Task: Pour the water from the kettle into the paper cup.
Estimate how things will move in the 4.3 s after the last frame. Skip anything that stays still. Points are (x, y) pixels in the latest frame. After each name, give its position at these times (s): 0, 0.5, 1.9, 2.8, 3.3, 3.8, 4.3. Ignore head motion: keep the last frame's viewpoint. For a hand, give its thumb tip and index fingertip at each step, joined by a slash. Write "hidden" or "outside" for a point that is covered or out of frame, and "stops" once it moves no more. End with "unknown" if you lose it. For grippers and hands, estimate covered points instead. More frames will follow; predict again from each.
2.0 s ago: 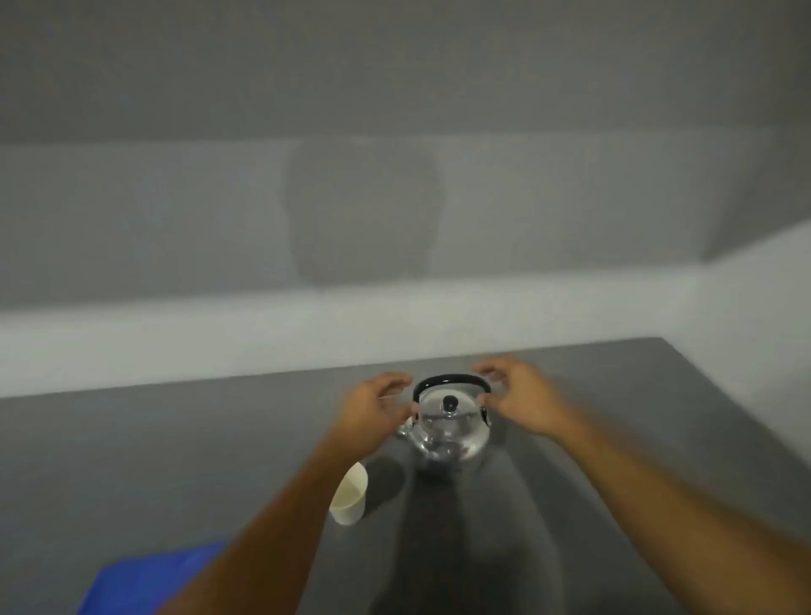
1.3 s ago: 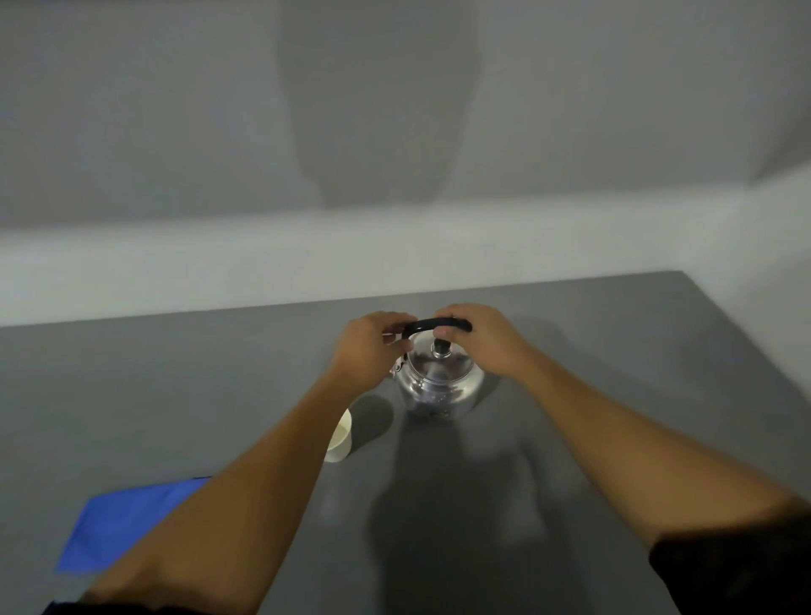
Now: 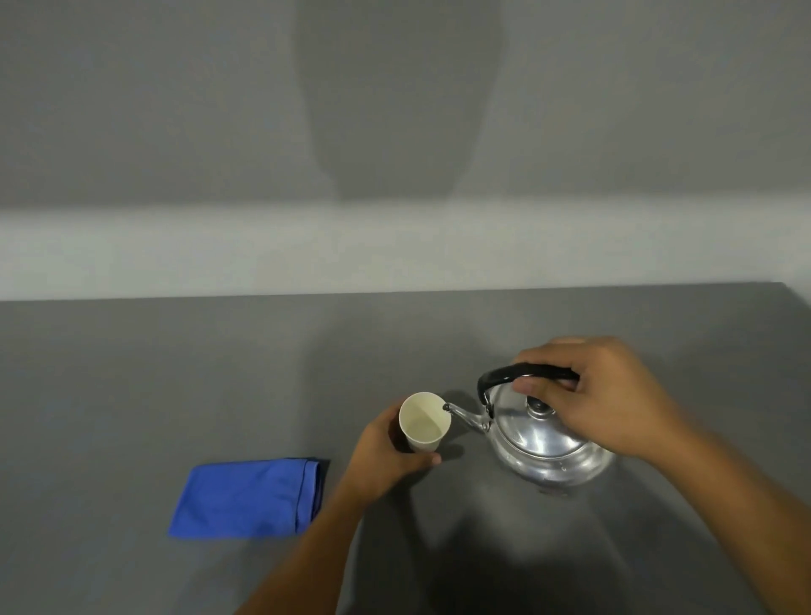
silver kettle with black handle: (547, 434) (553, 424) (551, 415) (555, 412) (554, 411) (558, 421) (551, 423)
left hand: (438, 464)/(421, 407) (436, 458)/(423, 410) (439, 454)/(422, 407) (437, 456)/(422, 408) (437, 457)/(422, 409) (436, 457)/(421, 409) (432, 446)/(403, 385)
right hand: (518, 382)/(509, 373) (491, 373)/(480, 370) (473, 375)/(470, 371) (474, 372)/(480, 372) (472, 373)/(478, 371) (486, 370)/(484, 367) (523, 373)/(529, 367)

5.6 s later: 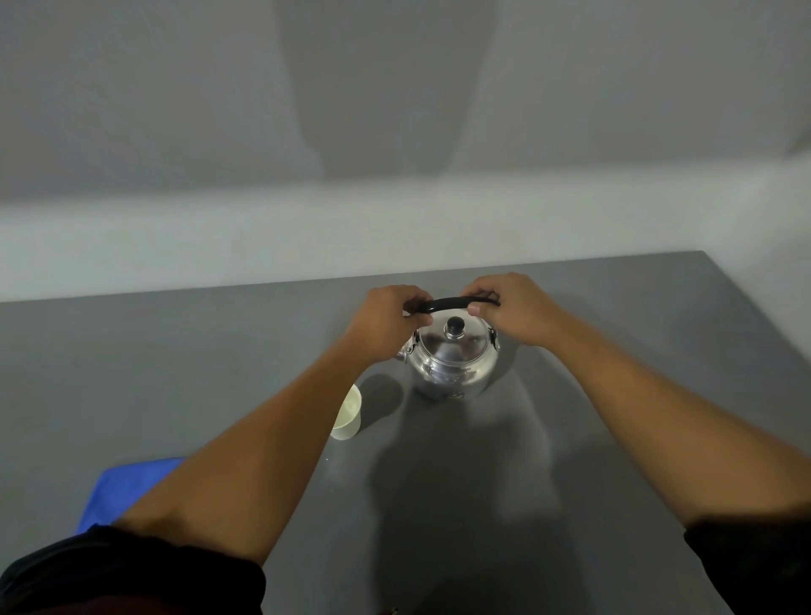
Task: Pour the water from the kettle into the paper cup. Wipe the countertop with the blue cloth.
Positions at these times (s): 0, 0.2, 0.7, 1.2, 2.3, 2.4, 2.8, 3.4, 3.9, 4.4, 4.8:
folded blue cloth: (134, 488) (134, 488) (134, 488) (134, 488) (150, 557) (182, 577) (330, 611) (344, 576) (417, 540) (422, 521) (384, 485)
left hand: (425, 321)/(430, 308) (423, 320)/(429, 307) (338, 331)/(343, 323) (160, 461)/(166, 451) (128, 536)/(130, 529) (158, 555)/(164, 546) (298, 587)/(307, 561) (241, 570)/(232, 513) stops
right hand: (473, 308)/(462, 300) (472, 309)/(461, 300) (417, 306)/(407, 302) (185, 457)/(197, 429) (228, 521)/(233, 517) (267, 532)/(264, 529) (404, 564)/(390, 564) (300, 583)/(367, 525) (411, 544)/(438, 491) (419, 543)/(428, 495) (386, 504)/(380, 461)

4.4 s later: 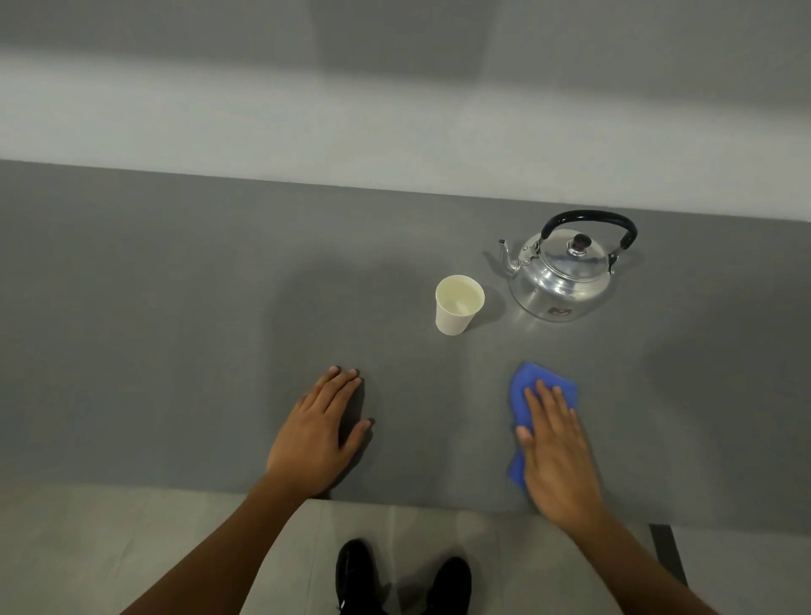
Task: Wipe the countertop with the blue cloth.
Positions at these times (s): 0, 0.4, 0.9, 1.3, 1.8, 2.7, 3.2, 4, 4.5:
folded blue cloth: (537, 403) (503, 370) (523, 350) (533, 377) (502, 389) (489, 364) (492, 383) (417, 363) (395, 407)
left hand: (366, 416)/(354, 374) (367, 415)/(354, 371) (372, 418)/(358, 371) (364, 436)/(360, 376) (364, 436)/(361, 376) (363, 436)/(359, 376) (362, 434)/(358, 375) (362, 435)/(352, 369) (380, 387)/(377, 359)
right hand: (524, 425)/(531, 391) (492, 391)/(487, 356) (505, 370)/(506, 338) (532, 399)/(518, 369) (507, 416)/(487, 389) (480, 386)/(477, 354) (496, 402)/(484, 374) (413, 379)/(409, 348) (463, 424)/(466, 379)

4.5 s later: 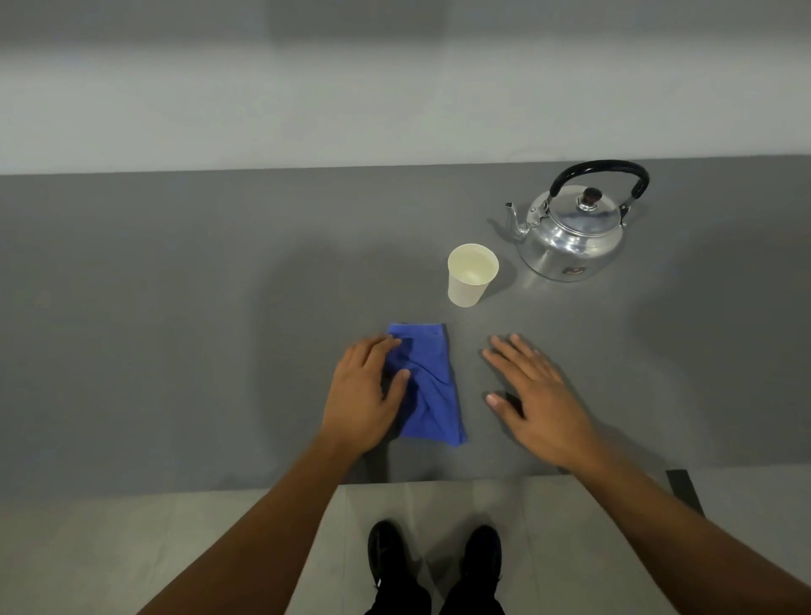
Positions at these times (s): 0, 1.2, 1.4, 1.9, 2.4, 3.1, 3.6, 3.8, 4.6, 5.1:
folded blue cloth: (426, 383) (436, 400) (379, 370) (418, 388) (421, 322) (414, 290) (353, 308) (410, 335) (436, 421) (442, 358)
left hand: (404, 366)/(396, 338) (440, 425)/(450, 384) (383, 380)/(387, 349) (417, 410)/(428, 377) (430, 333)/(434, 304) (422, 296)/(429, 273) (363, 313)/(361, 288) (423, 346)/(421, 313) (441, 446)/(451, 404) (459, 361)/(446, 323)
right hand: (491, 394)/(488, 348) (505, 398)/(500, 353) (505, 396)/(499, 352) (505, 398)/(501, 353) (506, 397)/(500, 352) (504, 398)/(499, 354) (505, 398)/(500, 353) (505, 398)/(499, 354) (515, 392)/(501, 354) (528, 374)/(518, 344)

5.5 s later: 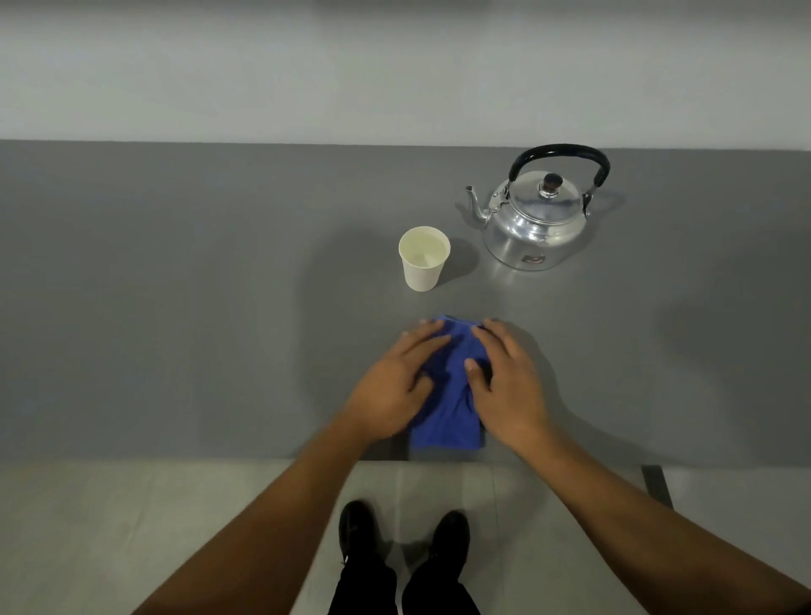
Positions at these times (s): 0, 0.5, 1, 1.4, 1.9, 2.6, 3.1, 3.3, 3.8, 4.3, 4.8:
folded blue cloth: (449, 384) (441, 383) (468, 310) (512, 300) (508, 338) (489, 369) (377, 362) (405, 404) (460, 399) (439, 391) (314, 331)
left hand: (420, 379)/(445, 335) (364, 368)/(368, 331) (369, 372)/(369, 330) (370, 372)/(369, 329) (370, 373)/(369, 330) (369, 373)/(369, 330) (357, 361)/(354, 320) (357, 362)/(358, 328) (414, 374)/(405, 339) (394, 375)/(388, 373) (263, 318)/(250, 309)
right hand: (469, 360)/(477, 330) (439, 413)/(430, 368) (459, 329)/(455, 297) (516, 313)/(510, 285) (517, 353)/(499, 327) (505, 387)/(478, 363) (378, 402)/(362, 366) (432, 428)/(394, 409) (499, 410)/(509, 380) (481, 393)/(493, 386) (364, 324)/(373, 312)

